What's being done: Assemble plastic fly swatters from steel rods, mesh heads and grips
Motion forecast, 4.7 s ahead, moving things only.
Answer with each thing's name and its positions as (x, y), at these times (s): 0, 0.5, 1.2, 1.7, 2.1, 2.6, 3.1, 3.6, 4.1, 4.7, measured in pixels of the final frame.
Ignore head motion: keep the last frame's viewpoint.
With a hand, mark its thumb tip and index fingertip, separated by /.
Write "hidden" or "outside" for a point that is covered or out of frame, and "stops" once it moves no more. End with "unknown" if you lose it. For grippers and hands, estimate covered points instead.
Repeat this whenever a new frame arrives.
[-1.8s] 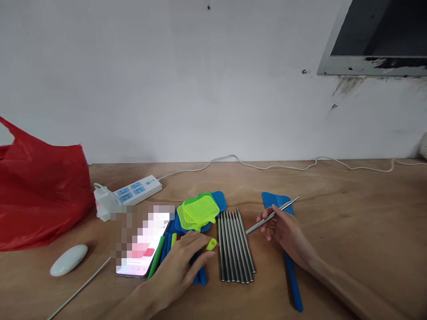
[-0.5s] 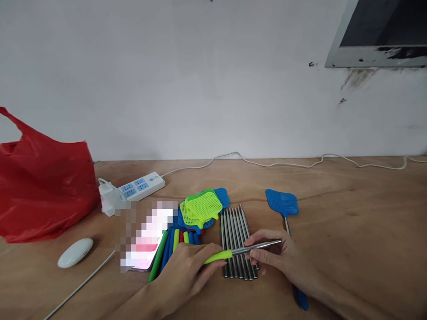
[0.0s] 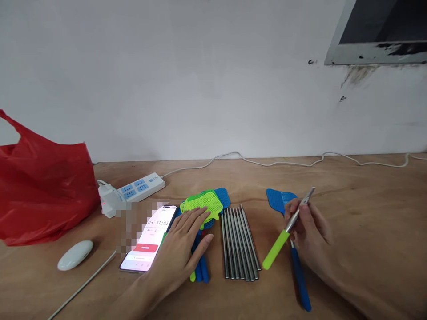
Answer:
steel telescopic rod: (298, 213) (273, 198) (255, 209) (247, 238) (248, 244) (249, 241) (248, 246) (253, 250) (254, 243) (256, 246)
lime plastic grip: (276, 250) (275, 236) (288, 257) (300, 276) (304, 280) (305, 278) (302, 284) (305, 291) (305, 278) (315, 283)
lime mesh head: (204, 204) (206, 216) (205, 220) (205, 217) (204, 218) (202, 217) (201, 217) (207, 218) (204, 213) (208, 219)
left hand: (209, 236)/(213, 215) (208, 233)/(206, 219) (208, 236)/(199, 228) (207, 231)/(200, 216) (206, 231)/(197, 219) (201, 227)/(194, 215) (197, 221)/(192, 198) (197, 221)/(197, 199) (197, 218)/(199, 208) (206, 225)/(205, 221)
right hand: (298, 204)/(290, 213) (268, 214)/(266, 221) (262, 222)/(253, 222) (256, 247)/(246, 237) (260, 254)/(248, 242) (259, 252)/(244, 239) (255, 257)/(240, 245) (250, 255)/(242, 246) (256, 254)/(243, 235) (254, 246)/(249, 245)

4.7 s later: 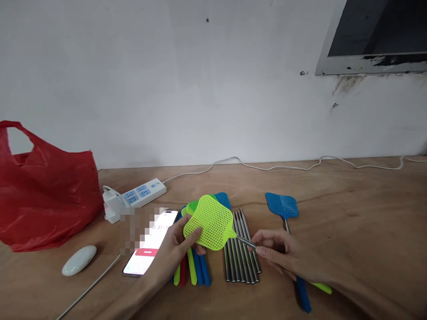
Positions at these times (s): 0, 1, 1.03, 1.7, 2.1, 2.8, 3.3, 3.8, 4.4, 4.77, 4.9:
steel telescopic rod: (256, 249) (254, 241) (254, 240) (251, 245) (251, 247) (254, 251) (259, 230) (243, 240) (237, 245) (238, 252) (239, 258)
lime plastic grip: (314, 284) (309, 284) (306, 281) (299, 282) (300, 282) (301, 283) (243, 276) (210, 258) (201, 253) (211, 256) (209, 256)
lime mesh head: (209, 222) (177, 199) (181, 201) (203, 216) (203, 217) (207, 223) (274, 193) (290, 222) (277, 234) (280, 237) (292, 240)
left hand: (207, 228)/(206, 225) (180, 204)/(176, 213) (180, 204)/(176, 212) (201, 221)/(200, 231) (202, 221)/(198, 233) (210, 230)/(204, 239) (204, 227)/(207, 240) (219, 256)/(220, 263) (215, 253)/(220, 253) (217, 259)/(224, 264) (223, 263)/(224, 269)
right hand: (254, 249)/(250, 249) (252, 243)/(254, 247) (252, 242)/(254, 246) (250, 248)/(250, 253) (250, 249)/(251, 253) (249, 252)/(251, 256) (262, 220)/(257, 222) (255, 245)/(244, 240) (268, 252)/(250, 245) (256, 250)/(257, 255) (251, 256)/(255, 259)

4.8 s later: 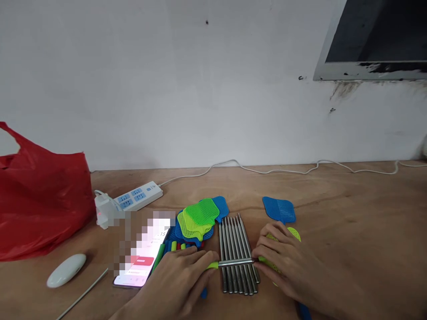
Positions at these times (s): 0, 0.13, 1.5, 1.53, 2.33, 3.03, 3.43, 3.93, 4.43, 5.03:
steel telescopic rod: (236, 261) (237, 267) (225, 254) (225, 255) (241, 250) (264, 235) (267, 236) hidden hidden hidden
lime plastic grip: (208, 266) (205, 266) (174, 269) (174, 270) (217, 270) (272, 287) (282, 287) (283, 295) stops
lime mesh head: (280, 247) (292, 250) (286, 237) (286, 237) (278, 216) (255, 196) (256, 204) stops
blue mesh head: (220, 207) (220, 207) (220, 207) (220, 207) (220, 207) (220, 207) (216, 211) (217, 216) stops
left hand: (214, 270)/(221, 275) (220, 273)/(222, 279) (186, 274)/(181, 287) (188, 274)/(182, 288) (226, 269)/(221, 288) (219, 234)/(227, 219) (215, 239)/(225, 226) (206, 240)/(201, 245) (204, 262)/(188, 273) (211, 281)/(197, 277)
right hand: (254, 259)/(255, 264) (249, 265)/(253, 268) (280, 219)/(276, 210) (277, 221)/(274, 212) (253, 233)/(246, 234) (254, 225)/(257, 217) (264, 225)/(264, 204) (253, 245)/(250, 244) (259, 253)/(251, 250) (257, 252)/(250, 250)

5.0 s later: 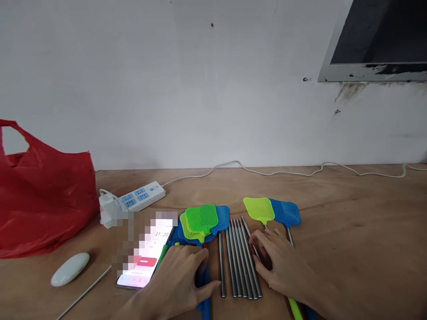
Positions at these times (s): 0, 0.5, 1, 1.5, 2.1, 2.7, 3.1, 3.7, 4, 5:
steel telescopic rod: (252, 244) (255, 242) (261, 229) (264, 230) (260, 241) (262, 247) (269, 226) (264, 227) (263, 228) (268, 228)
blue plastic grip: (206, 292) (205, 284) (207, 273) (211, 262) (213, 268) (216, 271) (260, 282) (280, 287) (280, 288) (285, 288)
blue mesh head: (220, 218) (220, 218) (220, 218) (220, 218) (220, 218) (220, 218) (220, 218) (220, 218) (216, 219) (231, 247)
green mesh head: (202, 218) (202, 218) (202, 218) (202, 218) (202, 218) (202, 218) (202, 218) (196, 215) (192, 215) (199, 214)
left hand: (215, 284)/(200, 279) (211, 279)/(199, 276) (211, 262)/(207, 268) (218, 261)/(216, 264) (221, 267)/(220, 269) (225, 275)/(223, 274) (213, 253)/(218, 243) (214, 255)/(216, 229) (214, 255)/(216, 226) (206, 256)/(214, 263)
right hand: (261, 256)/(254, 253) (266, 256)/(255, 251) (261, 228)/(259, 219) (268, 222)/(257, 232) (255, 244)/(252, 244) (251, 256)/(243, 256) (264, 226)/(257, 238) (261, 225)/(257, 242) (260, 225)/(256, 242) (264, 222)/(259, 238)

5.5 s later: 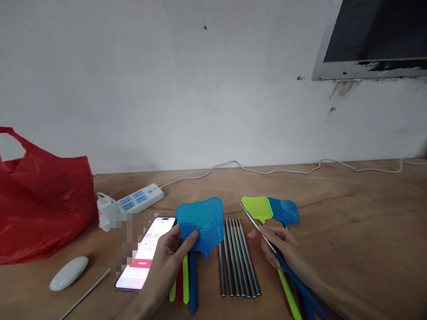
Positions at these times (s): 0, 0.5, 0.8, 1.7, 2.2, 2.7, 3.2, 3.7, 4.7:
steel telescopic rod: (258, 228) (246, 259) (246, 269) (251, 264) (251, 266) (260, 242) (244, 239) (241, 242) (242, 251)
blue plastic grip: (300, 286) (303, 303) (304, 309) (306, 307) (301, 308) (252, 297) (209, 264) (207, 266) (213, 274)
blue mesh head: (200, 224) (198, 223) (199, 226) (200, 228) (202, 227) (266, 192) (289, 215) (283, 216) (287, 220)
left hand: (201, 229)/(203, 227) (199, 228)/(182, 206) (203, 230)/(187, 214) (205, 237)/(188, 215) (206, 239)/(188, 212) (205, 236)/(208, 233) (220, 264)/(221, 270) (221, 265)/(220, 276) (230, 270)/(226, 285)
right hand: (257, 225)/(248, 239) (250, 262)/(232, 258) (252, 275)/(234, 265) (251, 265)/(236, 256) (249, 264)/(236, 256) (261, 226)/(255, 235) (270, 222)/(256, 224) (267, 226)/(253, 230) (255, 238)/(249, 239)

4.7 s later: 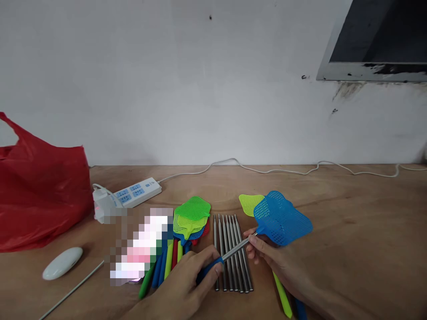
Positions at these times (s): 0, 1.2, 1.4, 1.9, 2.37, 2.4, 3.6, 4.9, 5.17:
steel telescopic rod: (236, 248) (229, 245) (229, 246) (237, 249) (245, 242) (247, 240) (259, 251) stops
blue plastic grip: (207, 269) (174, 274) (177, 275) (204, 270) (213, 266) (215, 265) (275, 304) stops
blue mesh head: (282, 219) (296, 214) (296, 215) (287, 223) (288, 214) (288, 213) (248, 213) stops
left hand: (224, 266)/(219, 281) (191, 272)/(188, 283) (194, 275)/(192, 284) (220, 269)/(217, 280) (226, 266)/(221, 279) (226, 266)/(220, 280) (186, 226)/(180, 228) (182, 224)/(174, 232) (183, 223)/(172, 229)
right hand: (250, 236)/(244, 236) (276, 213)/(260, 223) (269, 221)/(254, 234) (264, 227)/(244, 246) (256, 231)/(247, 241) (257, 229)/(248, 240) (256, 231)/(268, 245) (252, 238)/(268, 254) (252, 237)/(268, 254)

